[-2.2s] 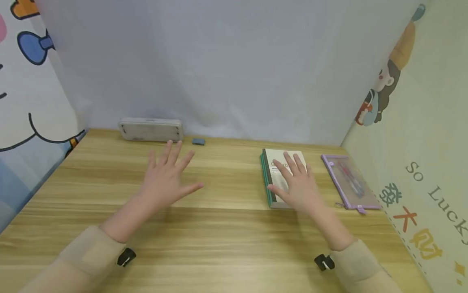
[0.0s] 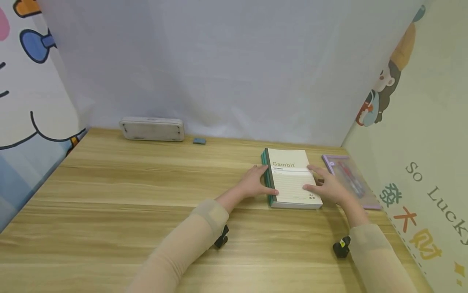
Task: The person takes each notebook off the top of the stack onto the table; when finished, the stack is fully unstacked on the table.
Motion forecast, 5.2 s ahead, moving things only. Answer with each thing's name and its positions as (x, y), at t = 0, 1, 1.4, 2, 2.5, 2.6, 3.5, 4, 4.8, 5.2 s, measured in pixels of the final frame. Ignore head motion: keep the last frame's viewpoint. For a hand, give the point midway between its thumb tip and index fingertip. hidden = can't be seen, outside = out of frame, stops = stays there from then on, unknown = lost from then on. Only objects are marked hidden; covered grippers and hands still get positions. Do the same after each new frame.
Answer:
beige Gambit notebook with dark spine: (292, 175) (290, 162) (280, 156) (259, 159) (243, 169) (241, 172) (238, 179) stops
left hand: (267, 176) (264, 162) (255, 156) (236, 155) (223, 165) (221, 167) (218, 176) (222, 171) (257, 171) (265, 173)
right hand: (299, 174) (300, 160) (293, 154) (273, 156) (257, 166) (255, 169) (251, 176) (260, 173) (297, 172) (300, 176)

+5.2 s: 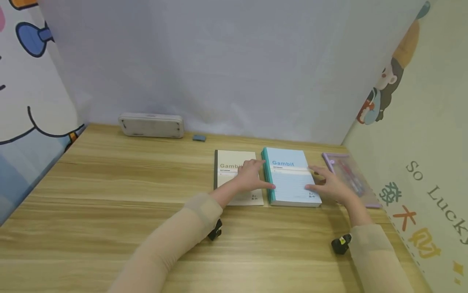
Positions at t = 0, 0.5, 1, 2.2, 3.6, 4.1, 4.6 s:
light blue Gambit notebook: (291, 174) (291, 174) (293, 171) (273, 147) (201, 154) (187, 167) (183, 171)
left hand: (265, 171) (266, 175) (268, 171) (246, 149) (180, 156) (168, 166) (165, 171)
right hand: (300, 174) (299, 175) (300, 174) (287, 152) (221, 168) (207, 178) (202, 179)

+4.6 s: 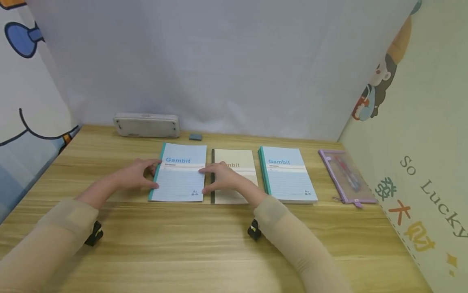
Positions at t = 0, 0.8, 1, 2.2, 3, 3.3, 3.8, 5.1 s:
light blue Gambit notebook: (287, 173) (287, 173) (287, 173) (287, 173) (287, 173) (287, 173) (288, 173) (288, 162)
left hand: (163, 171) (168, 168) (177, 165) (242, 161) (259, 171) (264, 173) (265, 175) (263, 161)
right hand: (200, 179) (203, 176) (210, 171) (284, 166) (296, 174) (295, 175) unknown

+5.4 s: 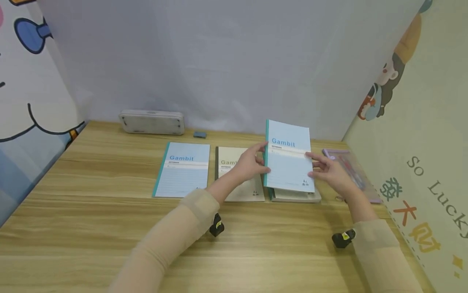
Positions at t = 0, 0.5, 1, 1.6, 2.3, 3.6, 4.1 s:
light blue Gambit notebook: (289, 155) (280, 147) (263, 137) (234, 129) (188, 135) (132, 161) (131, 165)
left hand: (264, 155) (255, 147) (238, 139) (209, 132) (168, 136) (120, 158) (120, 163)
right hand: (300, 162) (292, 154) (279, 148) (254, 146) (210, 157) (152, 174) (150, 178)

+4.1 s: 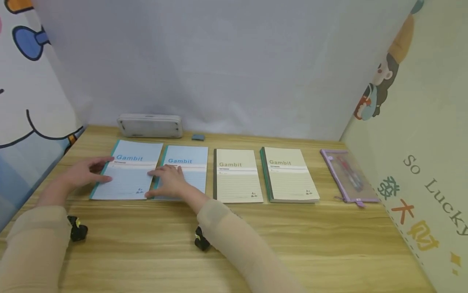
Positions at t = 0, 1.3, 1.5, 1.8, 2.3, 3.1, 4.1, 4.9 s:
left hand: (119, 166) (143, 145) (155, 143) (176, 142) (220, 149) (259, 164) (265, 173) (269, 165)
right hand: (149, 181) (185, 157) (199, 153) (226, 150) (275, 150) (298, 164) (296, 175) (298, 167)

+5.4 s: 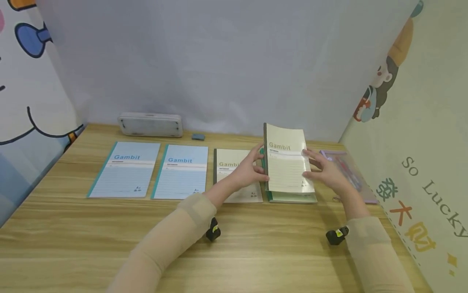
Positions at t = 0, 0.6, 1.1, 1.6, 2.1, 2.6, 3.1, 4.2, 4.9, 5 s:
beige Gambit notebook with dark spine: (287, 159) (283, 148) (275, 142) (254, 138) (227, 141) (194, 163) (165, 195) (114, 240) (95, 243) (94, 242)
left hand: (262, 159) (260, 149) (247, 145) (225, 135) (195, 136) (166, 145) (144, 174) (108, 214) (90, 219) (90, 218)
right hand: (297, 161) (292, 153) (287, 146) (272, 143) (248, 145) (217, 160) (192, 189) (145, 229) (134, 234) (136, 234)

